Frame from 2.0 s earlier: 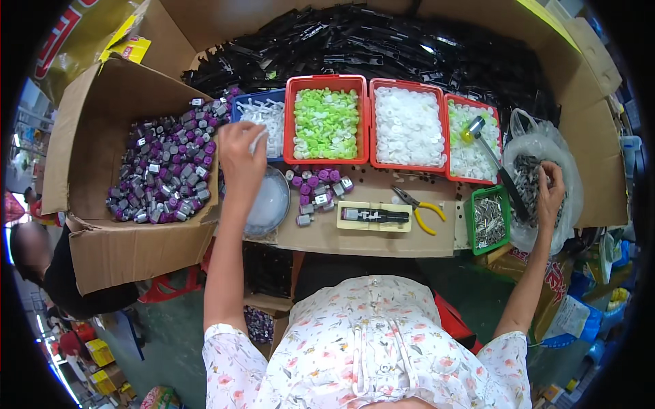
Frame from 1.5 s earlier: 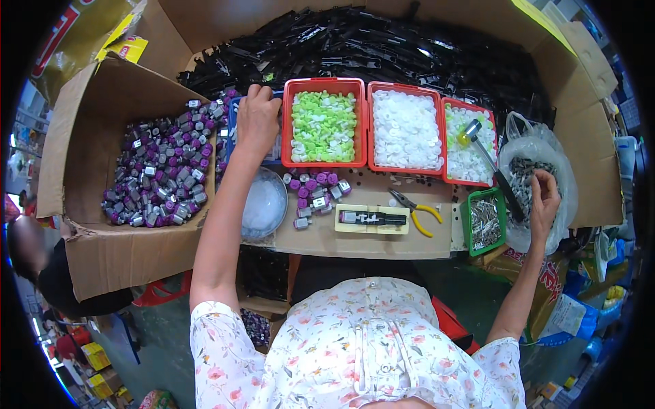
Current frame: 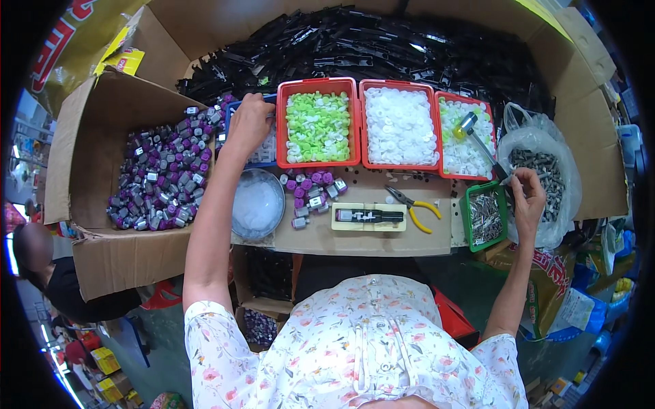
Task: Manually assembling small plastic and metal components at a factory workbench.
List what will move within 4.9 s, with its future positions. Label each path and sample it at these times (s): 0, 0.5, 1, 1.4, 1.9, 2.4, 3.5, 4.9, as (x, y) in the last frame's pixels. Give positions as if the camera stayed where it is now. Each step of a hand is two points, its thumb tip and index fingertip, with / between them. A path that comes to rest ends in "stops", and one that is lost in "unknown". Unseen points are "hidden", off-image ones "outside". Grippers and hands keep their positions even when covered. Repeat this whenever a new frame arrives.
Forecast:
small white plastic rod: hidden (268, 114) (247, 139) (261, 197) (299, 208) (348, 215) (370, 228) (367, 223)
small grey plastic sleeve: (508, 180) (513, 181) (493, 189) (458, 207) (384, 220) (376, 220) (387, 230) (383, 225)
left hand: (269, 117)/(273, 108) (264, 116)/(268, 104) (247, 143)/(247, 137) (260, 199)/(257, 194) (293, 216)/(288, 203) (344, 221)/(342, 210) (361, 227)/(360, 218) (362, 232)/(364, 220)
right hand: (514, 178)/(514, 175) (524, 177)/(522, 173) (505, 182)/(504, 178) (464, 193)/(464, 188) (390, 228)/(391, 214) (389, 232)/(392, 220) (390, 242)/(394, 224) (392, 232)/(394, 214)

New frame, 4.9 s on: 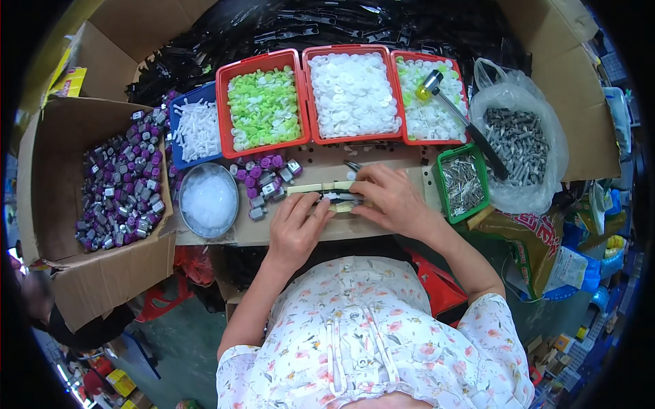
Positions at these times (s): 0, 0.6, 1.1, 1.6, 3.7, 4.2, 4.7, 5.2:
left hand: (327, 214)/(325, 201) (331, 207)/(333, 195) (330, 205)/(331, 195) (329, 205)/(332, 197) (294, 189)/(294, 177) (276, 201)/(268, 184) (323, 210)/(318, 195) (330, 209)/(332, 197)
right hand: (359, 211)/(358, 191) (371, 204)/(368, 192) (373, 201)/(368, 193) (364, 207)/(362, 192) (350, 202)/(346, 175) (343, 209)/(340, 191) (344, 206)/(340, 188) (467, 130)/(469, 118)

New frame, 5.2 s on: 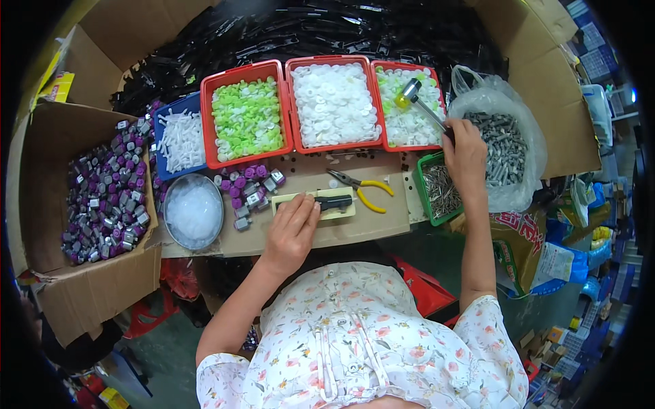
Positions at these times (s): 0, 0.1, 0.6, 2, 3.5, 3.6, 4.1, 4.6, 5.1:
hammer with yellow tip and black handle: (444, 127) (445, 127) (384, 219) (386, 220) (377, 224) (383, 224) (399, 219) (447, 132) (444, 133)
black plastic housing cover: (323, 202) (323, 202) (323, 202) (323, 202) (323, 202) (323, 202) (323, 202) (328, 205) (302, 212)
left hand: (314, 217)/(316, 205) (313, 216)/(317, 205) (315, 215)/(317, 205) (328, 228)/(327, 214) (312, 220)/(314, 208) (309, 221)/(312, 208) (309, 220)/(312, 209) (321, 210)/(320, 196) (294, 193)/(304, 178)
right hand: (445, 135)/(447, 123) (449, 134)/(450, 124) (387, 227)/(387, 218) (386, 227)/(386, 212) (378, 229)/(372, 213) (383, 230)/(377, 213) (399, 225)/(396, 206) (442, 131)/(447, 123) (371, 205)/(375, 190)

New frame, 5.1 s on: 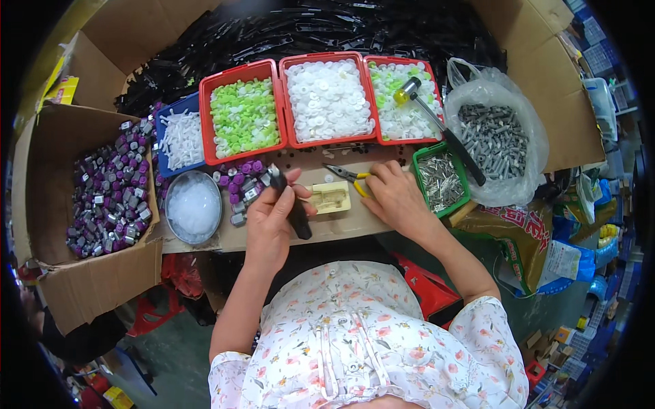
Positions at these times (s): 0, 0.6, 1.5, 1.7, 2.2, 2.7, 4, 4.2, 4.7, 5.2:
yellow-handled pliers: (357, 178) (404, 178) (366, 232) (365, 254) (365, 193) (360, 182) stops
black plastic housing base with gears: (293, 207) (300, 219) (317, 240) (311, 275) hidden hidden hidden hidden hidden hidden
black plastic housing cover: (292, 204) (301, 217) (316, 238) (310, 274) hidden hidden hidden hidden hidden hidden
small silver and purple motor: (274, 172) (301, 203) (327, 230) (326, 259) hidden hidden hidden hidden hidden hidden
left hand: (288, 188)/(299, 174) (310, 212)/(313, 192) (326, 237)/(330, 226) (317, 265)/(330, 272) (259, 279)/(254, 271) (182, 100)/(186, 92) (306, 221)/(306, 198) (298, 230)/(295, 205) (265, 240)/(254, 223) (280, 238)/(272, 223)
right hand: (368, 201)/(372, 186) (404, 183)/(398, 170) (377, 241)/(377, 236) (379, 258)/(377, 253) (376, 209)/(372, 196) (371, 201)/(370, 185) (334, 209)/(327, 199) (333, 211)/(324, 201) (330, 206)/(327, 198) (263, 205)/(253, 195)

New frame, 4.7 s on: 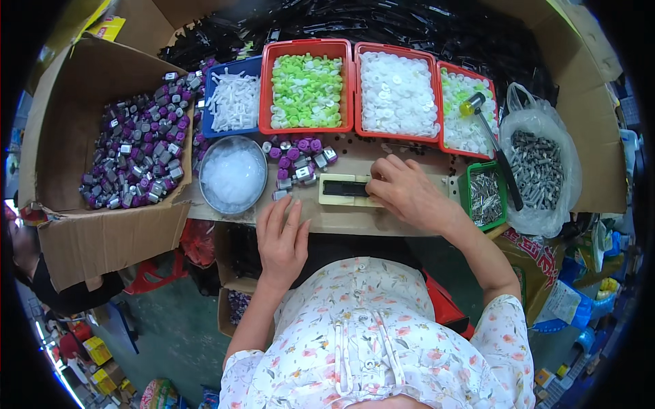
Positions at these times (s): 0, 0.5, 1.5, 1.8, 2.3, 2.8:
left hand: (302, 223)/(297, 203) (319, 223)/(316, 206) (320, 193)/(324, 182) (308, 189)/(308, 180) (328, 204)/(330, 189) (330, 204)/(331, 187)
right hand: (378, 201)/(377, 192) (310, 186)/(301, 174) (344, 198)/(334, 181) (340, 197)/(341, 179) (340, 197)/(340, 180) (449, 191)/(445, 177)

